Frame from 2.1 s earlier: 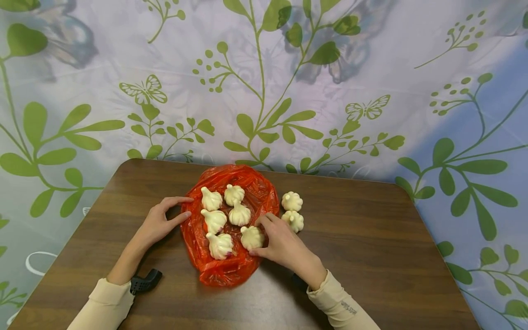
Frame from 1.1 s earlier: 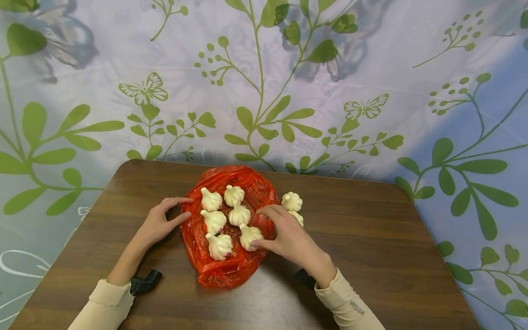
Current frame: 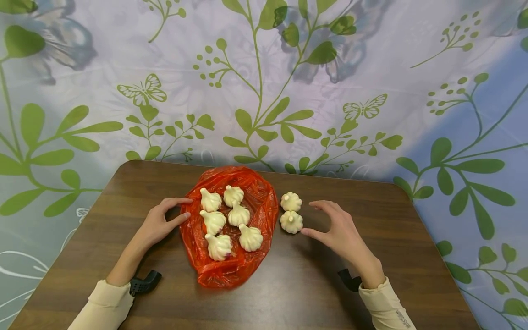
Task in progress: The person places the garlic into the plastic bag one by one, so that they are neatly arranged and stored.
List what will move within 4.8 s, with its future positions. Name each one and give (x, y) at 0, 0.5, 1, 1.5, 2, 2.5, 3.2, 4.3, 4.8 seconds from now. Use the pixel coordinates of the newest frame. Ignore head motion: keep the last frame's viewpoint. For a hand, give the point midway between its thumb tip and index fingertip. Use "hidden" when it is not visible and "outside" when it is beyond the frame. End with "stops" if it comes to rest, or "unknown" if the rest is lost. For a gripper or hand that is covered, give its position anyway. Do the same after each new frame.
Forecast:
white garlic bulb: (291, 222) (291, 222) (291, 222) (289, 224) (288, 225) (289, 223) (290, 209) (263, 190) (256, 189)
right hand: (310, 219) (309, 220) (297, 222) (294, 225) (293, 226) (295, 224) (295, 211) (268, 192) (261, 191)

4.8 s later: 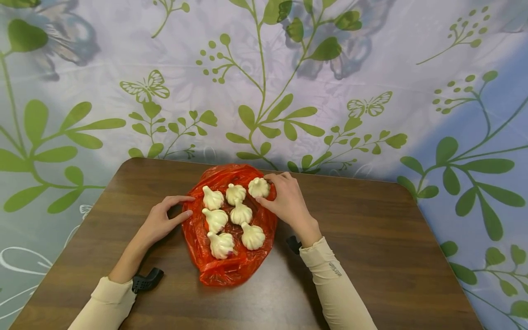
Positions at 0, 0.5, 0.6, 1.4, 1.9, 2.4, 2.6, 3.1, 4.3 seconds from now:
right hand: (263, 189) (262, 194) (262, 195) (261, 198) (263, 196) (267, 192) (271, 192) (284, 194) (296, 199)

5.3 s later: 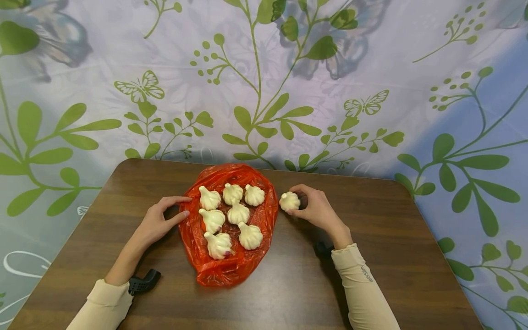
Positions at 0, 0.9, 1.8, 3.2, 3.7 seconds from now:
white garlic bulb: (290, 202) (283, 203) (263, 214) (257, 218) (257, 218)
right hand: (292, 202) (286, 204) (265, 215) (266, 220) (282, 207)

